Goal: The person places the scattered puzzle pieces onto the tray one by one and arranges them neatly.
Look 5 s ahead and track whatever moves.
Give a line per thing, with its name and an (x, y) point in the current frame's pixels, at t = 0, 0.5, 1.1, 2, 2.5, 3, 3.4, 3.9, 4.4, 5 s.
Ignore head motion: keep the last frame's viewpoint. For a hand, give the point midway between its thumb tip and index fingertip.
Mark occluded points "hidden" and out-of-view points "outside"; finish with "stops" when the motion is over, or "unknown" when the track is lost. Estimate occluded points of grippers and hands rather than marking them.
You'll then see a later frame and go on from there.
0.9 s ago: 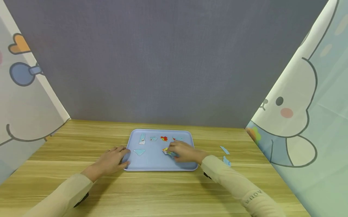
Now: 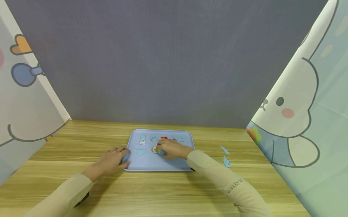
right hand: (158, 157) (154, 155) (152, 155) (155, 154) (162, 153) (172, 153) (180, 153) (190, 150) (200, 150) (211, 153)

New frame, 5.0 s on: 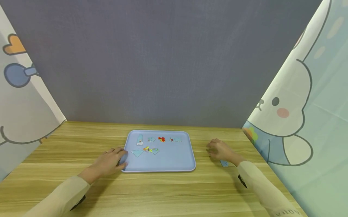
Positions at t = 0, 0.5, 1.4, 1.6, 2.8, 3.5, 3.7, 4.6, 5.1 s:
wide light blue puzzle piece: (225, 163) (225, 163) (225, 163) (225, 163) (224, 162) (221, 160) (219, 159) (202, 155) (191, 154)
right hand: (209, 153) (216, 158) (221, 164) (222, 165) (223, 165) (220, 163) (218, 163) (200, 157) (189, 156)

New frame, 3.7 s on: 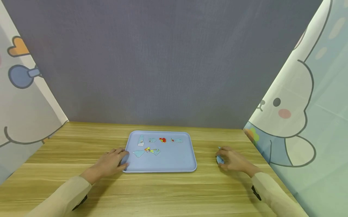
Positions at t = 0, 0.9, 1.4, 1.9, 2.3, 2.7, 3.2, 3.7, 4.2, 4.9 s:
wide light blue puzzle piece: (220, 160) (203, 155) (192, 155) (182, 154) (175, 152) (170, 151) (166, 151) stops
right hand: (219, 163) (201, 157) (190, 157) (180, 157) (172, 156) (166, 155) (162, 155) (161, 155) (161, 155) (168, 153)

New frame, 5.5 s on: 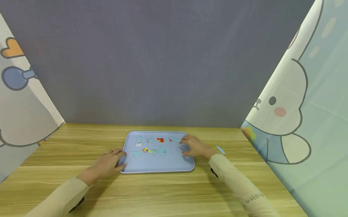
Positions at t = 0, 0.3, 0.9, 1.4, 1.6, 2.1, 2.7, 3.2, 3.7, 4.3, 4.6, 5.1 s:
right hand: (180, 151) (188, 150) (203, 152) (213, 152) (215, 153) (220, 154) (223, 155) (223, 155) (223, 154) stops

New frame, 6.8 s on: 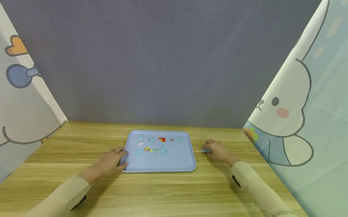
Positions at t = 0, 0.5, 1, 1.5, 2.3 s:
narrow light blue puzzle piece: (206, 151) (194, 149) (184, 150) (179, 149) (176, 149)
right hand: (206, 154) (195, 152) (184, 153) (178, 153) (173, 152)

